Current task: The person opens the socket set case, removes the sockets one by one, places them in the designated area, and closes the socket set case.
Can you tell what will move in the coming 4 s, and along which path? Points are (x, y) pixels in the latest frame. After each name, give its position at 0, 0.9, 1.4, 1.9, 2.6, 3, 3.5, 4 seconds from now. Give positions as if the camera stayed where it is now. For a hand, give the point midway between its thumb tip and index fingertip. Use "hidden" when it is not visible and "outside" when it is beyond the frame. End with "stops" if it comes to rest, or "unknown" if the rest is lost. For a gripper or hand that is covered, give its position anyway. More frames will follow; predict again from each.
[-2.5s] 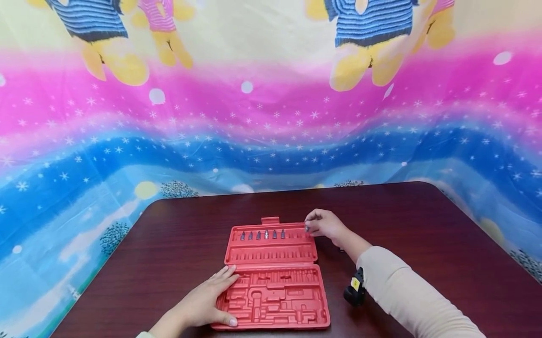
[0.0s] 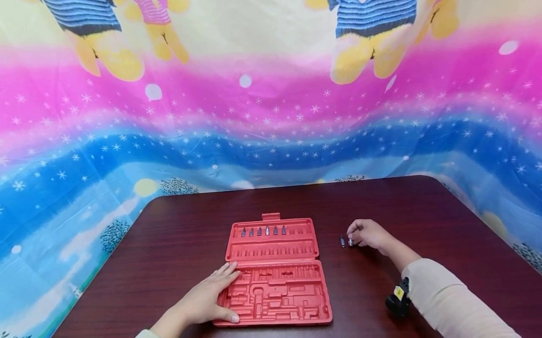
right hand: (352, 236) (350, 236) (351, 238) (351, 238) (352, 234) (339, 232) (321, 229) (306, 227)

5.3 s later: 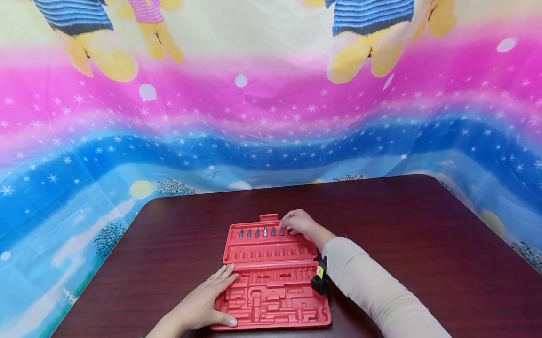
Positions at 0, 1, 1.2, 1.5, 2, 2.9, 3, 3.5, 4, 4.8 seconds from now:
small metal bit socket: (282, 232) (281, 231) (282, 231) (281, 231) (281, 231) (281, 230) (281, 230) (281, 230) (280, 222) (299, 221)
right hand: (283, 224) (283, 222) (282, 222) (282, 222) (281, 222) (282, 225) (282, 224) (283, 223) (283, 215) (299, 211)

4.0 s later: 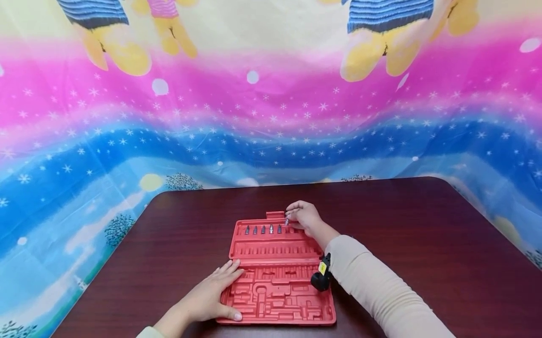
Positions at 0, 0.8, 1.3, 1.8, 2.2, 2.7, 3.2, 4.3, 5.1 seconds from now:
small metal bit socket: (287, 221) (306, 220) (323, 221) (343, 224) (358, 229) (365, 235) (366, 243) stops
right hand: (290, 213) (307, 210) (325, 211) (344, 215) (359, 222) (367, 228) (367, 234) (368, 242) (367, 242)

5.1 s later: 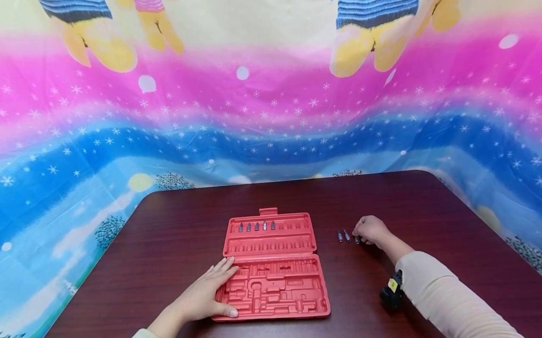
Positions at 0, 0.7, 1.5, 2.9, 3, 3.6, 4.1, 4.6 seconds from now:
right hand: (358, 235) (359, 229) (331, 225) (284, 223) (283, 223) (273, 217) stops

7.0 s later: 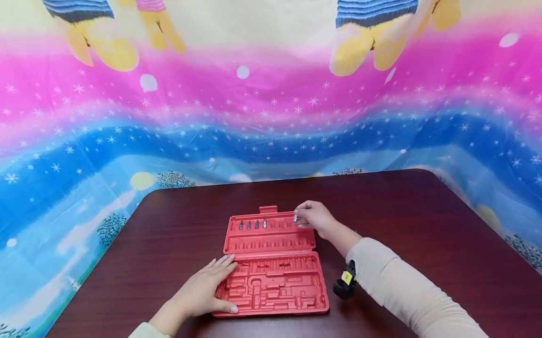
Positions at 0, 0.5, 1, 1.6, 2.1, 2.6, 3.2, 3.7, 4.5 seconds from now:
small metal bit socket: (296, 218) (309, 218) (330, 221) (352, 221) (361, 227) (365, 234) (364, 237) stops
right hand: (298, 212) (313, 214) (334, 215) (354, 216) (364, 220) (368, 229) (367, 232) stops

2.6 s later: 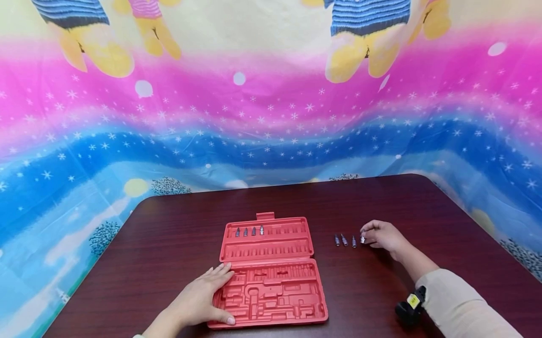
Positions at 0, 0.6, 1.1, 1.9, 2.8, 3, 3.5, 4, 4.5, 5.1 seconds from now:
right hand: (365, 234) (364, 237) (364, 239) (366, 240) (354, 227) (344, 227) (320, 229) (297, 229) (280, 224) (267, 220)

